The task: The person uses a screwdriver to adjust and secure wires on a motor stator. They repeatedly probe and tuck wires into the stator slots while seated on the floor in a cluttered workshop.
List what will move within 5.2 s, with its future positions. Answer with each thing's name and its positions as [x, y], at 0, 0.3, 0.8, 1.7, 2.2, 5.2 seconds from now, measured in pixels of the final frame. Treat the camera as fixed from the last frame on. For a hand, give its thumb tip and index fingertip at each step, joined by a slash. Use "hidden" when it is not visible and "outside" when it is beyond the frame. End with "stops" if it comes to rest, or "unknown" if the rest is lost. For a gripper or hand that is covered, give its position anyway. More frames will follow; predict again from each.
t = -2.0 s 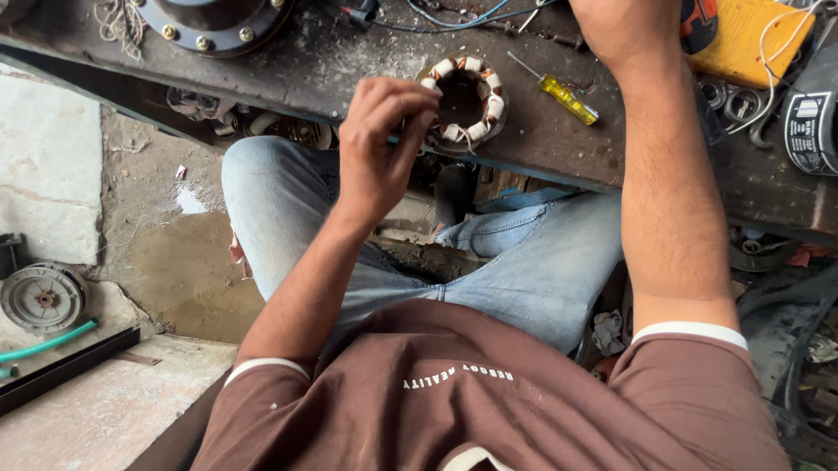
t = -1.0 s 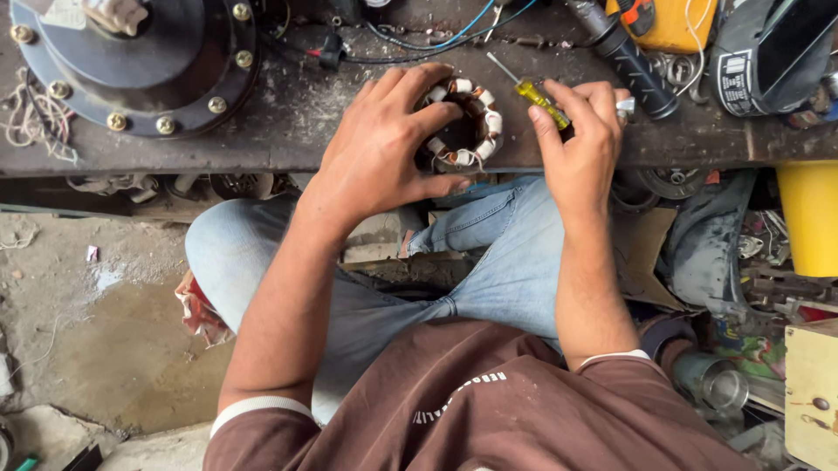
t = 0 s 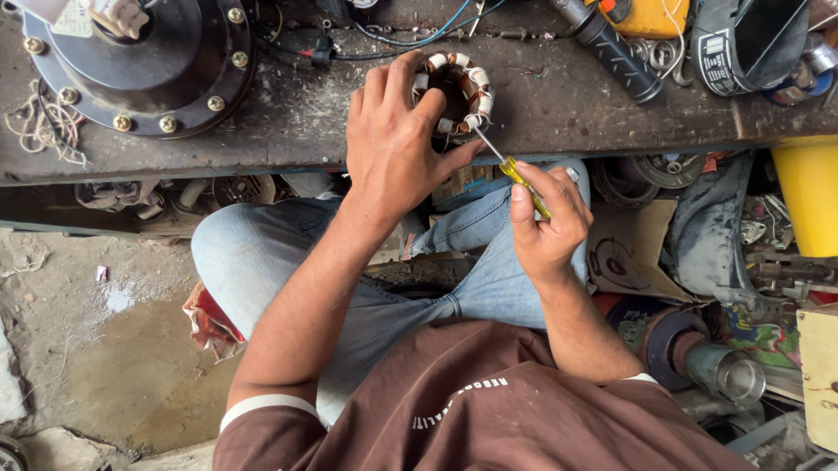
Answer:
yellow-handled screwdriver: [512, 170] [511, 171] [507, 165] [512, 123] [485, 102] hidden
left hand: [469, 148]/[437, 110] [470, 147]/[438, 110] [469, 147]/[437, 110] [459, 153]/[457, 120] [456, 123]/[454, 100] [454, 149]/[454, 64]
right hand: [514, 182]/[522, 163] [517, 183]/[522, 164] [509, 179]/[517, 158] [529, 117]/[516, 111] [518, 83]/[502, 78] outside

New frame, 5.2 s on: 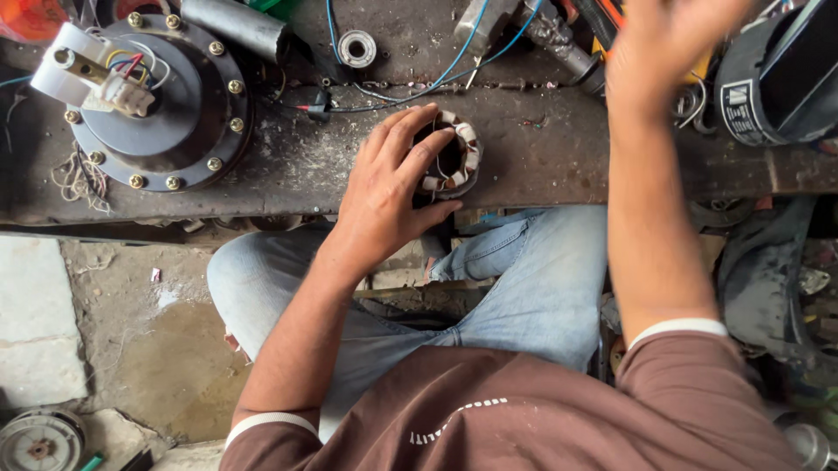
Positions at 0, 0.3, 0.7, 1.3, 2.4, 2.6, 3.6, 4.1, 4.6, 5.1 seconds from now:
yellow-handled screwdriver: hidden [515, 226] [498, 223] [491, 203] [488, 203] [489, 196] [474, 199] [480, 200] [490, 211] [516, 216]
small ring stator with copper coils and white insulation: [440, 154] [441, 153] [432, 154] [430, 150] [426, 156] [424, 153] [422, 151] [426, 151] [426, 156] [434, 147]
left hand: [450, 208]/[446, 135] [463, 200]/[437, 131] [462, 194]/[444, 116] [461, 191]/[434, 114] [459, 195]/[434, 113] [456, 193]/[435, 118] [442, 195]/[431, 124] [454, 200]/[434, 124] [462, 191]/[451, 134] [464, 153]/[460, 141]
right hand: outside [519, 229]/[527, 209] [494, 232]/[495, 216] [486, 218]/[487, 197] [486, 216]/[482, 198] [484, 213]/[477, 193] [455, 227]/[453, 193] [477, 208]/[474, 183] [493, 218]/[485, 191] [507, 225]/[518, 196]

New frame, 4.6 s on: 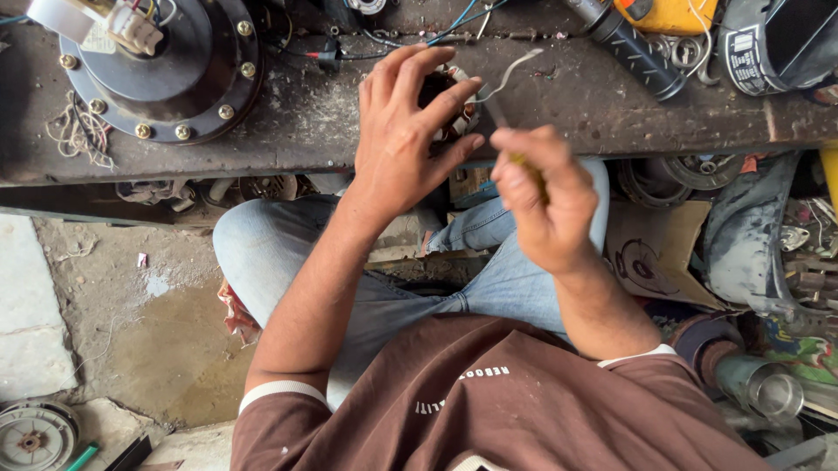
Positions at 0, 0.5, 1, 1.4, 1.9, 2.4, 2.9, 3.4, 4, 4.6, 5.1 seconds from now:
yellow-handled screwdriver: [513, 154] [532, 169] [498, 151] [498, 143] [494, 153] [483, 144] [490, 156] [497, 149] [505, 124] [427, 187] [374, 227]
left hand: [478, 143]/[470, 80] [480, 104]/[477, 91] [459, 106]/[461, 74] [464, 115]/[438, 109] [462, 122]/[442, 88] [458, 122]/[447, 93] [461, 121]/[461, 83] [462, 120]/[464, 99] [470, 111]/[457, 94] [265, 15]/[326, 40] outside/[236, 29]
right hand: [515, 162]/[509, 133] [523, 178]/[535, 148] [493, 160]/[492, 133] [493, 152]/[486, 124] [485, 150]/[485, 121] [477, 152]/[479, 124] [481, 157]/[486, 132] [487, 149]/[492, 123] [490, 114]/[495, 95] [421, 185]/[428, 157] [364, 231]/[365, 205]

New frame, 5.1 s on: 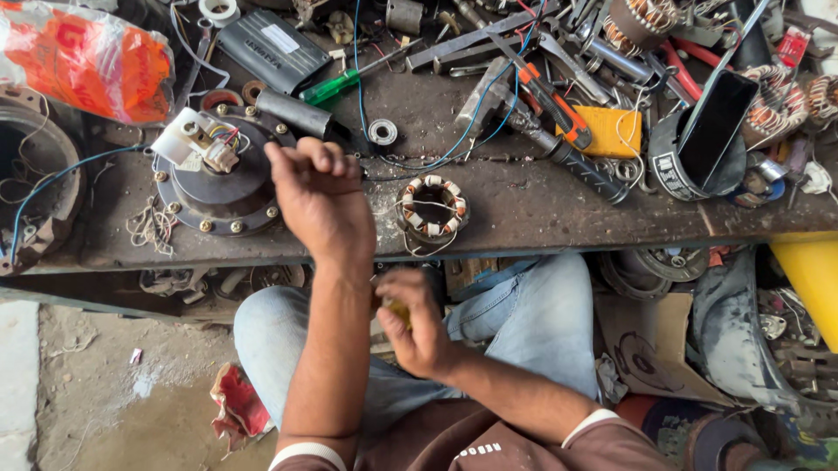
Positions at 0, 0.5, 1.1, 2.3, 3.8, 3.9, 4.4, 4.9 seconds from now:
yellow-handled screwdriver: [392, 307] [395, 310] [461, 296] [484, 248] [489, 239] [490, 239] [488, 242] [484, 227]
left hand: [265, 154]/[305, 172] [287, 159]/[330, 180] [443, 191]/[427, 190] [449, 193]/[431, 194] [434, 205]/[419, 186] [450, 219]/[438, 190] [454, 225]/[443, 192] [452, 226]/[446, 197]
right hand: [383, 311]/[384, 290] [390, 315]/[390, 293] [454, 301]/[458, 279] [478, 242]/[477, 225] [481, 235]/[480, 228] [480, 234]/[479, 228] [477, 236]/[481, 226] [475, 230]/[479, 218]

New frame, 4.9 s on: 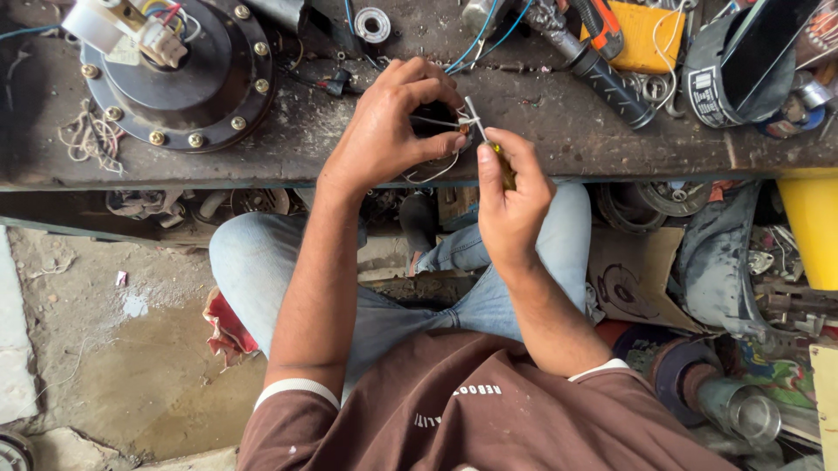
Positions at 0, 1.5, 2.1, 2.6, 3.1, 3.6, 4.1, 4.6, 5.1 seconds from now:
yellow-handled screwdriver: [494, 148] [502, 175] [498, 159] [497, 166] [506, 157] [485, 164] [466, 152] [483, 138] [497, 132]
left hand: [456, 145]/[451, 106] [457, 157]/[451, 94] [460, 157]/[452, 94] [459, 158]/[451, 94] [462, 158]/[453, 93] [459, 159]/[452, 95] [452, 157]/[449, 99] [460, 145]/[453, 110] [479, 131]/[479, 108]
right hand: [483, 150]/[490, 136] [499, 176]/[505, 163] [497, 158]/[499, 149] [501, 168]/[498, 162] [505, 153]/[503, 151] [483, 167]/[487, 156] [459, 163]/[463, 152] [474, 139]/[479, 128] [484, 135]/[496, 118]

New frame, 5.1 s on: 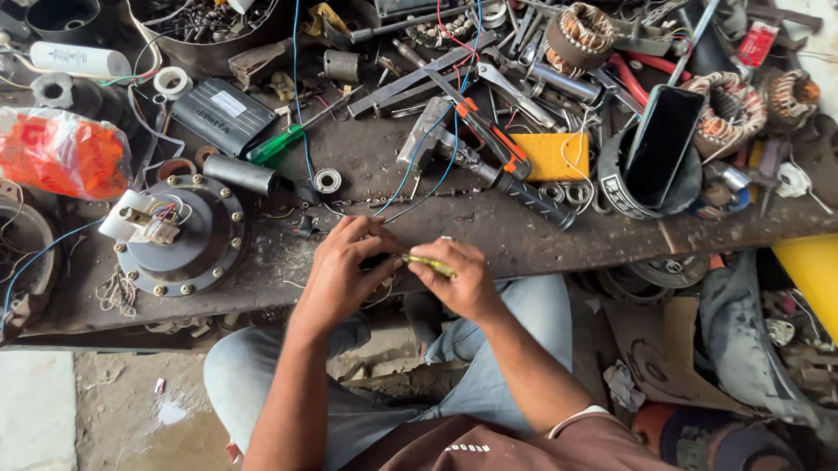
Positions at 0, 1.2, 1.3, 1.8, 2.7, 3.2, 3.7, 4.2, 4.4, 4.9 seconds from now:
yellow-handled screwdriver: [422, 262] [441, 252] [435, 257] [435, 245] [470, 269] [443, 292] [445, 270] [498, 212] [476, 250] [466, 274]
small ring stator with copper coils and white insulation: [373, 264] [396, 247] [390, 252] [386, 250] [394, 266] [394, 266] [397, 261] [384, 262] [384, 262] [390, 254]
left hand: [400, 265]/[397, 249] [411, 253]/[408, 236] [409, 254]/[406, 238] [403, 254]/[399, 237] [409, 262]/[406, 252] [406, 258]/[399, 250] [413, 265]/[404, 249] [345, 230]/[345, 230] [305, 205]/[279, 197] [414, 290]/[404, 223]
right hand: [411, 265]/[417, 252] [419, 243]/[426, 241] [414, 245]/[423, 243] [411, 238]/[419, 241] [479, 265]/[473, 259] [437, 296]/[440, 281] [431, 287]/[434, 268] [487, 225]/[492, 202] [470, 250]/[465, 237] [457, 267]/[456, 264]

